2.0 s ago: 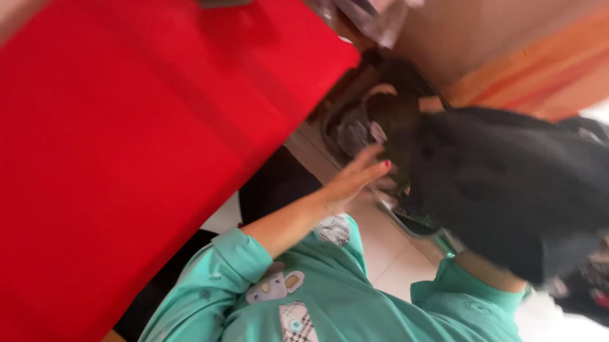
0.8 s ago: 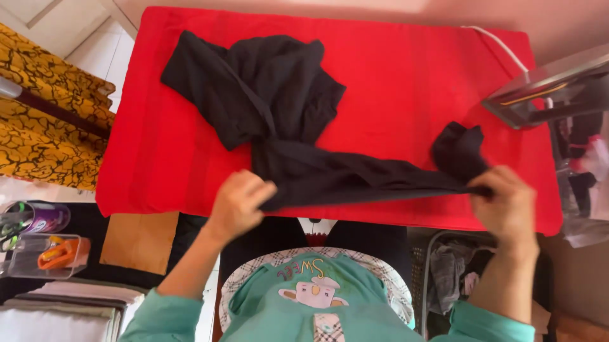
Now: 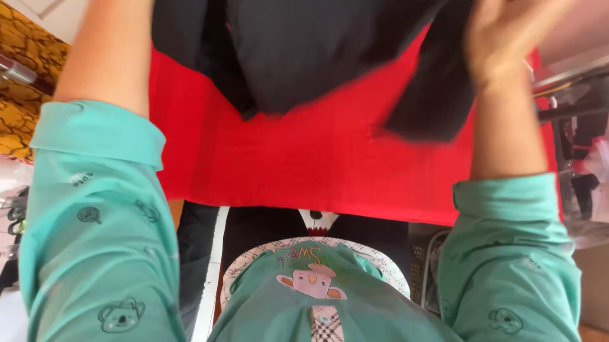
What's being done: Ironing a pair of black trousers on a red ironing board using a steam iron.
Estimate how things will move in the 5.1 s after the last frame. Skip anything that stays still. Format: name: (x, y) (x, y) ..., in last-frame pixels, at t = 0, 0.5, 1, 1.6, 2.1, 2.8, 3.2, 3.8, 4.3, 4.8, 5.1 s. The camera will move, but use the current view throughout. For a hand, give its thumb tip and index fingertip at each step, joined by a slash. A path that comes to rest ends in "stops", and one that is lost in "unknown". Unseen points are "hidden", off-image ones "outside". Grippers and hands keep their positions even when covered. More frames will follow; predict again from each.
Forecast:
black trousers: (306, 109) (326, 92) (302, 107) (302, 107) (302, 107) (302, 107) (302, 95) (441, 25) (299, 100) (300, 99) (287, 153)
clear spray bottle with pink trigger: (595, 166) (595, 166) outside outside (392, 241) (373, 180) (419, 159) (556, 87) (401, 182) (380, 108) (477, 188)

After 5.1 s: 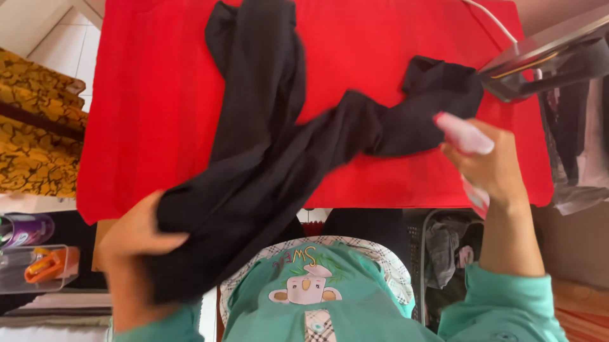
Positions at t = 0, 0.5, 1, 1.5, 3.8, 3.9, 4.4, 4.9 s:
black trousers: (276, 157) (232, 163) (261, 149) (270, 143) (260, 91) (265, 97) (247, 108) (260, 120)
clear spray bottle with pink trigger: (471, 161) outside outside outside hidden hidden hidden hidden
left hand: (182, 238)/(184, 182) (97, 211)/(80, 180) (170, 152)/(159, 141) (298, 142)/(288, 123) (118, 269)/(125, 258) (110, 265)/(98, 261) (159, 136)/(141, 119) (156, 194)/(164, 168)
right hand: (443, 146)/(446, 127) (579, 140)/(601, 130) (597, 98)/outside (580, 109)/(594, 110) outside outside outside (243, 40)/(226, 38)

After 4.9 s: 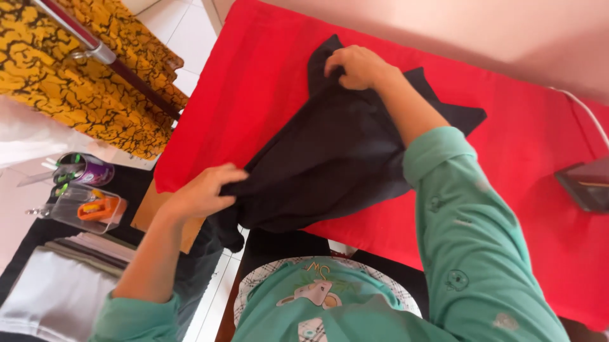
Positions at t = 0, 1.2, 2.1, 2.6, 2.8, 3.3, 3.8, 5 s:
black trousers: (333, 152) (383, 15) (357, 129) (342, 116) (336, 118) (327, 123) (319, 162) (348, 162)
left hand: (230, 198)/(243, 176) (136, 55)/(153, 47) (198, 195)/(200, 174) (211, 162)/(204, 157) (215, 164)/(209, 158) (217, 165)/(215, 160) (225, 211)/(219, 204) (403, 34)/(405, 24)
right hand: (345, 79)/(331, 73) outside (526, 260)/(532, 255) (521, 166)/(523, 170) (517, 163)/(522, 164) (513, 184)/(514, 170) (527, 275)/(526, 263) (521, 251)/(519, 241)

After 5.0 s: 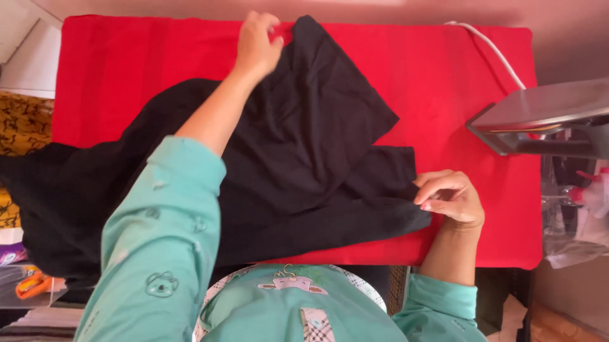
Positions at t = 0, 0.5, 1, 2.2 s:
black trousers: (257, 171) (263, 178) (272, 194) (271, 200)
left hand: (280, 38)/(278, 28) (326, 44)/(320, 32) (369, 109)/(375, 100) (376, 122)/(382, 109)
right hand: (426, 211)/(423, 203) (409, 185)/(414, 171) (412, 189)/(416, 179) (414, 200)/(411, 185)

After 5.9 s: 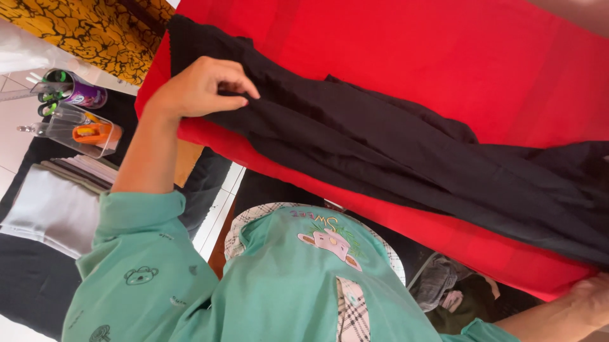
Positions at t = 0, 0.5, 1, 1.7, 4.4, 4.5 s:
black trousers: (381, 147) (387, 141) (406, 144) (406, 146) (363, 111) (344, 113)
left hand: (244, 107)/(254, 98) (282, 86)/(285, 78) (290, 87)/(293, 79) (298, 94)/(304, 87) unknown

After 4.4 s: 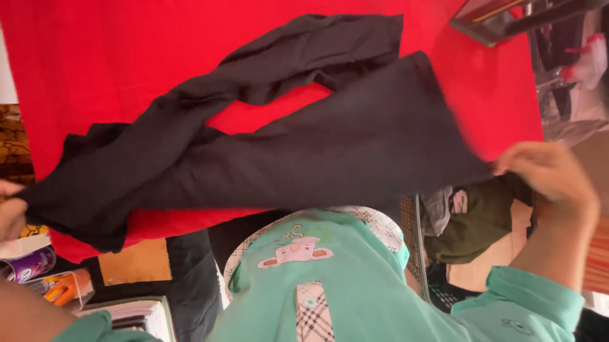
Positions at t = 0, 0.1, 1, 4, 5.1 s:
black trousers: (252, 157) (250, 156) (210, 172) (236, 121) (250, 112)
right hand: (529, 163)/(523, 159) (485, 139)/(478, 140) (446, 124)/(442, 109) (457, 147)/(452, 142) (503, 31)/(502, 33)

